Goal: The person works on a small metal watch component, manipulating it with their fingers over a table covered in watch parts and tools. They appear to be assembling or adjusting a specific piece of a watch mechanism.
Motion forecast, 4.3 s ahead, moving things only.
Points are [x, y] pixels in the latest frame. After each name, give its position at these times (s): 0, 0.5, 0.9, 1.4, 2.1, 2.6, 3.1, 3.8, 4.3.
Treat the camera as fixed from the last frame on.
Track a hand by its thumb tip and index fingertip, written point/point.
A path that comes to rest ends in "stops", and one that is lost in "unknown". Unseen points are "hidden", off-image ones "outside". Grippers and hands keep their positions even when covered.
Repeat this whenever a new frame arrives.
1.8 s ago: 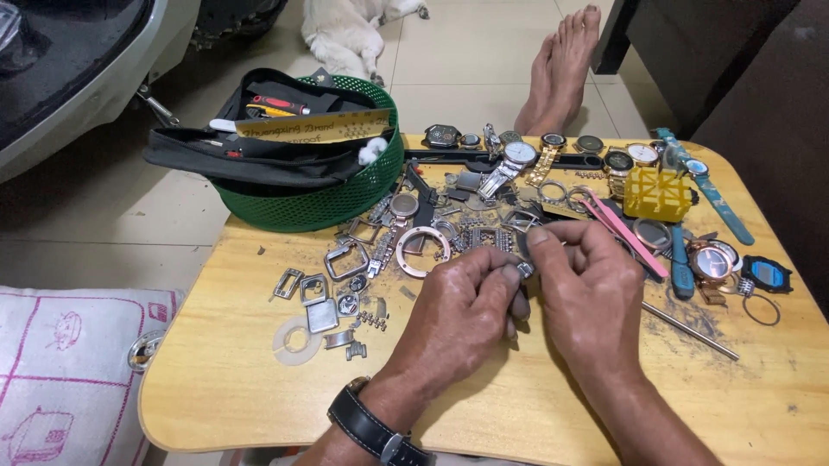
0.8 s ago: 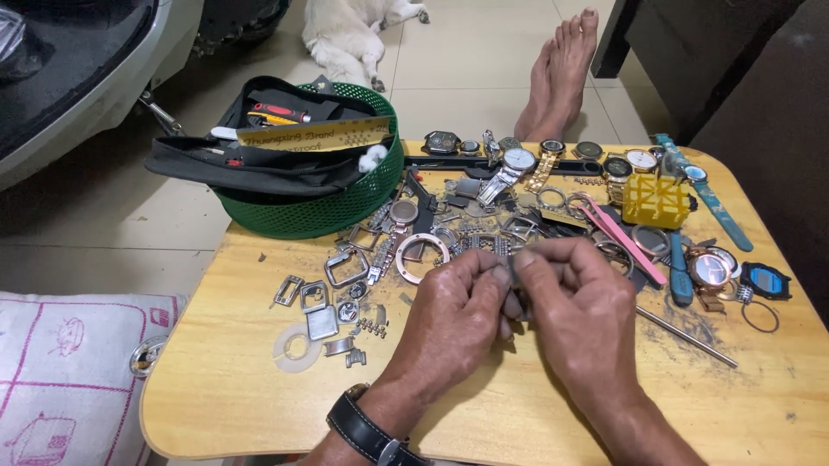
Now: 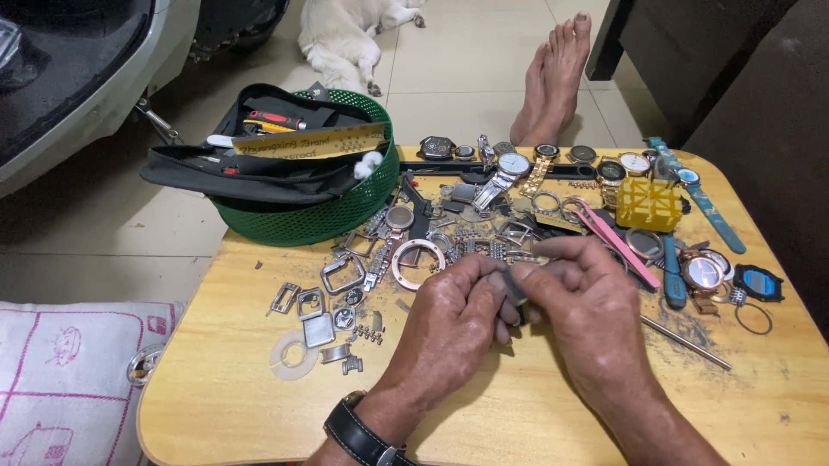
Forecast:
small folded sandpaper piece: [513, 286] [509, 291] [512, 285] [522, 280] [516, 290] [521, 282] [511, 279] [512, 274] [514, 266]
right hand: [526, 277]/[536, 250] [523, 281]/[530, 243] [523, 278]/[528, 253] [530, 275]/[533, 250] [526, 281]/[543, 247] [528, 276]/[532, 259] [518, 283]/[517, 252] [522, 279]/[525, 263] [523, 271]/[531, 260]

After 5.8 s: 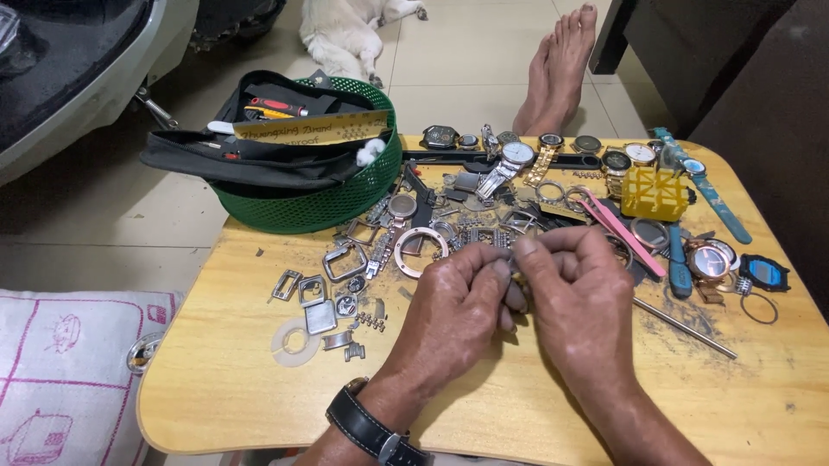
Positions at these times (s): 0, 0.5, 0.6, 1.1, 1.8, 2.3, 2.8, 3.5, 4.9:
small folded sandpaper piece: [516, 256] [511, 264] [529, 245] [526, 244] [522, 245] [519, 248] [514, 247] [500, 254] [504, 254]
right hand: [524, 252]/[532, 248] [517, 260]/[523, 251] [536, 245]/[542, 237] [535, 242]/[542, 242] [531, 239]/[539, 233] [529, 247]/[530, 251] [522, 248]/[526, 247] [511, 257]/[511, 249] [514, 253]/[516, 246]

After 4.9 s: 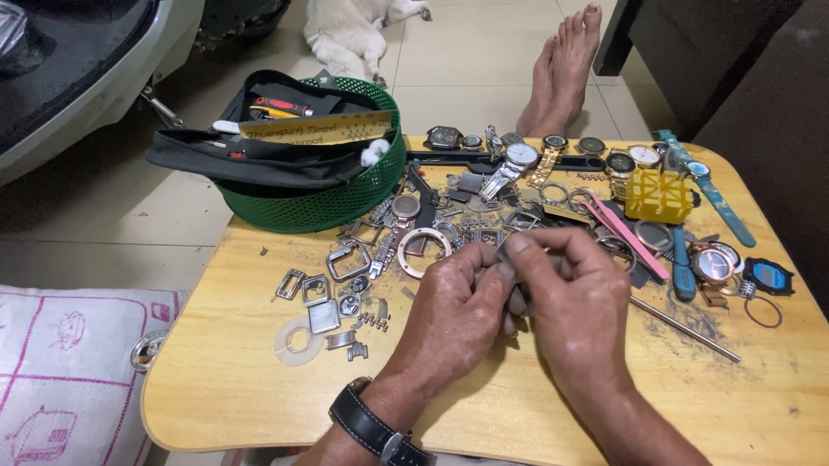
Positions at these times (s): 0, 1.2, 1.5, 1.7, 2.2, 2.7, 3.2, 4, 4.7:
small folded sandpaper piece: [505, 254] [503, 256] [516, 253] [512, 259] [524, 249] [522, 247] [514, 260] [520, 251] [518, 260]
right hand: [515, 253]/[517, 246] [514, 259]/[529, 228] [526, 259]/[523, 235] [520, 262]/[523, 232] [532, 249]/[544, 222] [531, 246]/[534, 229] [523, 260]/[531, 230] [529, 249]/[543, 225] [527, 257]/[539, 220]

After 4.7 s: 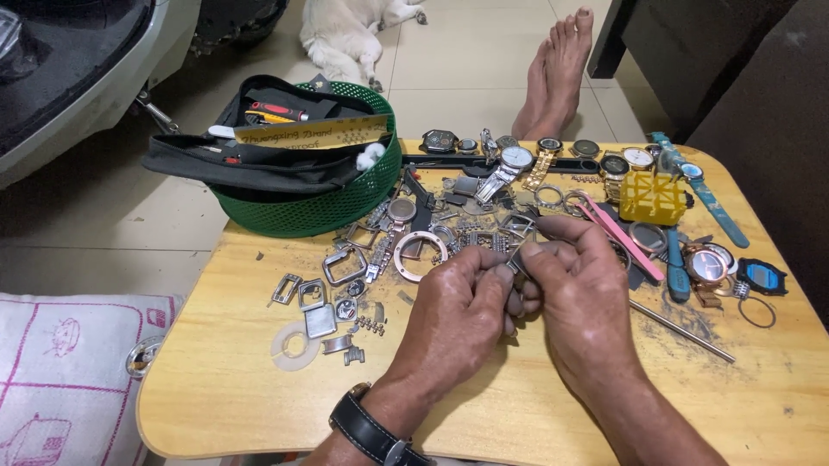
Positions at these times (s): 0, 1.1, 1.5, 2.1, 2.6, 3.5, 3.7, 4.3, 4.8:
left hand: [508, 281]/[520, 278] [506, 276]/[519, 279] [504, 276]/[524, 267] [501, 271]/[520, 261] [498, 273]/[519, 271] [508, 275]/[527, 269] [504, 273]/[522, 265] [505, 274]/[521, 270] [510, 282]/[526, 279]
right hand: [528, 258]/[540, 222] [534, 258]/[532, 238] [526, 258]/[527, 242] [532, 252]/[534, 232] [515, 269]/[517, 252] [521, 262]/[527, 241] [526, 256]/[535, 235] [532, 249]/[542, 235] [534, 249]/[547, 229]

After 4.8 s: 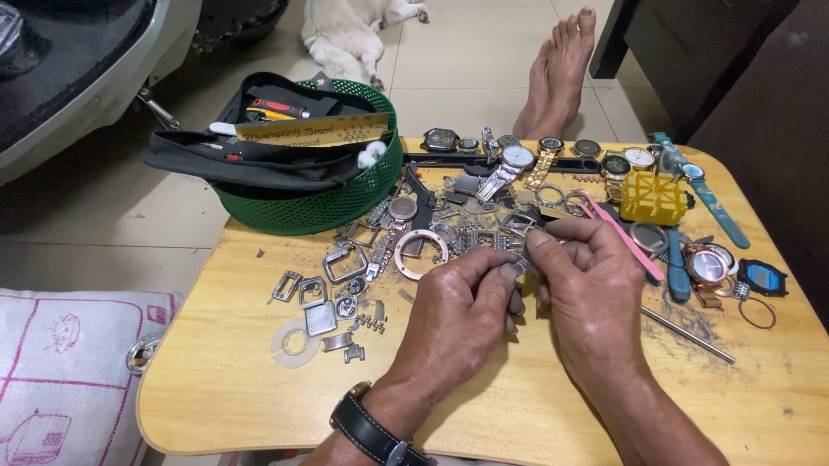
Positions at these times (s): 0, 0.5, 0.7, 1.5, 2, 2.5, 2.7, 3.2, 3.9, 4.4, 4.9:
silver metal watch band: [521, 267] [509, 268] [500, 269] [508, 254] [515, 265] [517, 269] [520, 264] [525, 261] [512, 278] [484, 245] [519, 278]
small folded sandpaper piece: [530, 249] [522, 253] [507, 262] [521, 250] [523, 255] [519, 259] [529, 247] [537, 249] [512, 263] [523, 275] [522, 257]
left hand: [511, 280]/[527, 277] [497, 275]/[523, 265] [500, 280]/[522, 274] [502, 263]/[513, 264] [509, 277]/[525, 273] [514, 282]/[527, 275] [514, 279]/[527, 273] [516, 275]/[528, 266] [513, 284]/[525, 272] [503, 266]/[501, 269] [513, 286]/[520, 278]
right hand: [535, 247]/[548, 227] [528, 252]/[542, 236] [517, 258]/[535, 240] [526, 249]/[530, 234] [529, 255]/[533, 238] [528, 255]/[535, 234] [533, 249]/[540, 231] [541, 244]/[541, 228] [520, 262]/[521, 249] [538, 267]/[530, 267] [528, 262]/[530, 250]

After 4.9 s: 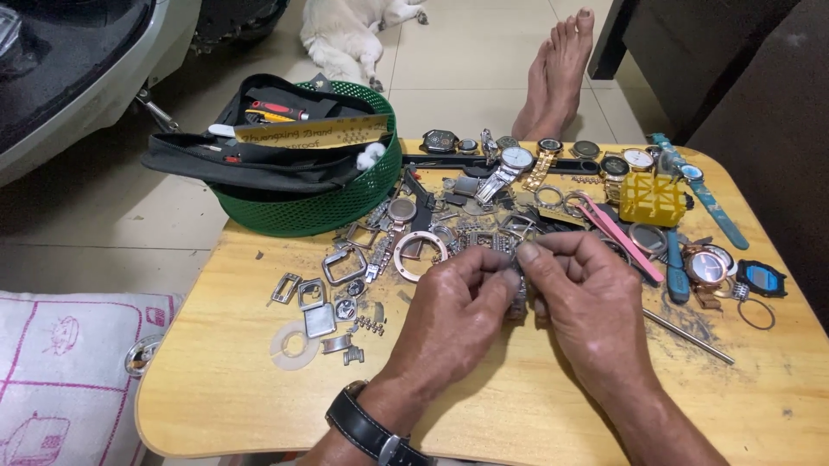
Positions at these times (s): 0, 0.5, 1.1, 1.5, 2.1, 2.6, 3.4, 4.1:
silver metal watch band: [518, 278] [510, 277] [511, 267] [514, 264] [509, 267] [512, 265] [503, 271] [503, 267]
small folded sandpaper piece: [521, 258] [510, 266] [515, 256] [523, 278] [515, 256] [523, 253] [506, 266] [509, 264]

